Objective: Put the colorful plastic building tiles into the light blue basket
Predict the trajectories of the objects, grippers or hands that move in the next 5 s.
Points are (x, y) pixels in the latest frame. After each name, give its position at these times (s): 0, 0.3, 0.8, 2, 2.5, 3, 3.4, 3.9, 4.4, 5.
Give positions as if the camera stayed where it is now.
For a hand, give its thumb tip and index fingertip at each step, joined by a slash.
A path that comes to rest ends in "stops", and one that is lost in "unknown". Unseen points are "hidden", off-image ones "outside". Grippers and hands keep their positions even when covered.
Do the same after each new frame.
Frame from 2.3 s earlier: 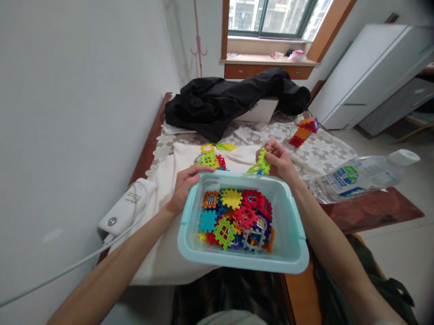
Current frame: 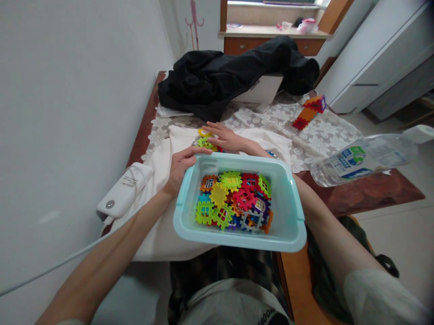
yellow tile with white window: (204, 133) (216, 136) (217, 137) hidden hidden hidden hidden hidden hidden hidden
green, blue and orange tile stack: (206, 144) (206, 144) (206, 144) (211, 147) (224, 148) (232, 149) (233, 148) (224, 146) stops
right hand: (206, 144)/(205, 134) (205, 138)/(207, 136) (205, 137)/(206, 129) (216, 162)/(211, 157) unknown

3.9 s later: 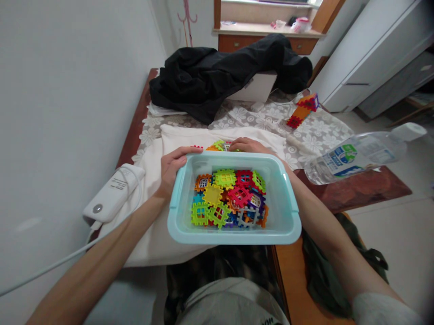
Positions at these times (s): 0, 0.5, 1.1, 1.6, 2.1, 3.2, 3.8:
gray and green window tiles: hidden hidden (239, 141) (277, 145) (259, 162) (255, 208) (255, 208)
green, blue and orange tile stack: (218, 146) (218, 146) (218, 146) (218, 146) (218, 146) hidden (256, 129)
right hand: (234, 161)/(227, 154) (232, 159)/(226, 150) (235, 146)/(232, 135) (292, 146)/(262, 123) (273, 174)/(254, 148) unknown

